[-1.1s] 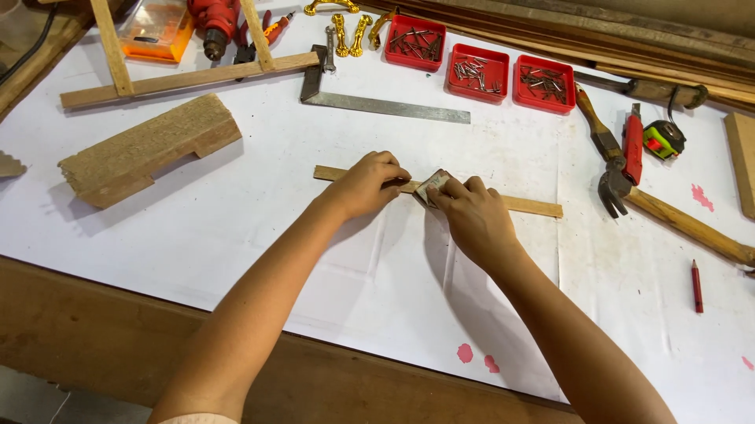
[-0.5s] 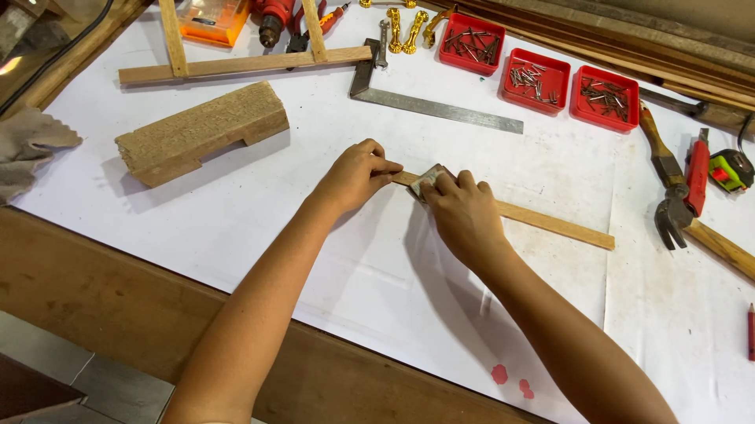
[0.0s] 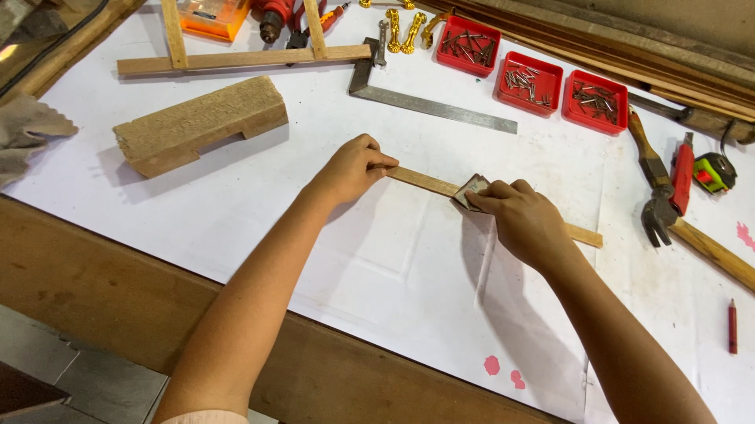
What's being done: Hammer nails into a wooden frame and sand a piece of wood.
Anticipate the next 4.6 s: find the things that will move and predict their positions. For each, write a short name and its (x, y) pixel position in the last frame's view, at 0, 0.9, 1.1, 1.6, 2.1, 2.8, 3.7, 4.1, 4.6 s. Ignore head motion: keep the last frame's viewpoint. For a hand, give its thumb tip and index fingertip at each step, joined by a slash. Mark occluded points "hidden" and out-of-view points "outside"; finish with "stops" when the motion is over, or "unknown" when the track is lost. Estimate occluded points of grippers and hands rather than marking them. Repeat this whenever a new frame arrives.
thin wooden strip: (474, 197) (452, 191) (456, 191) (466, 189) (473, 200) stops
folded piece of sandpaper: (472, 193) (369, 154) (344, 139) (357, 148) (411, 144) (679, 176) outside outside outside
left hand: (388, 171)/(398, 162) (342, 147)/(344, 137) (340, 140)/(349, 136) (353, 150)/(360, 145) (397, 131)/(390, 123) (627, 159)/(628, 131) outside (750, 223)/(745, 214) (746, 225)/(749, 217)
right hand: (501, 207)/(468, 194) (397, 174)/(375, 165) (371, 163)/(347, 153) (388, 170)/(360, 163) (429, 164)/(413, 141) (687, 185)/(698, 163) outside outside outside

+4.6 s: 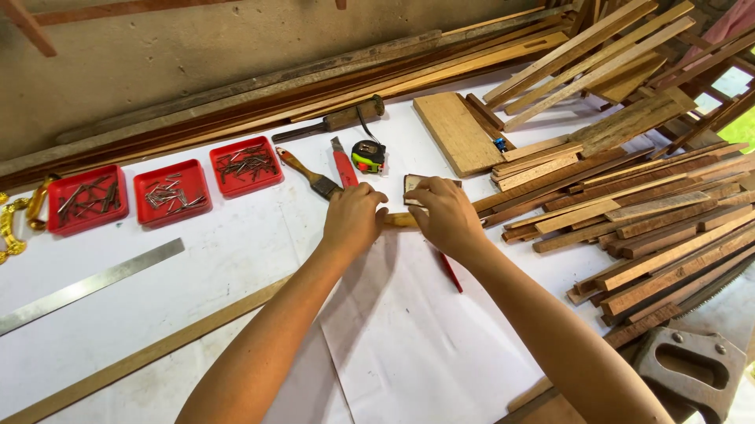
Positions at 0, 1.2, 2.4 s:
thin wooden strip: (177, 340) (170, 334) (207, 316)
folded piece of sandpaper: (425, 190) (388, 226) (388, 226)
left hand: (384, 210)/(384, 202) (159, 358)/(145, 363) (189, 342)/(185, 317)
right hand: (411, 208)/(407, 194) (227, 330)/(226, 317) (229, 316)/(219, 306)

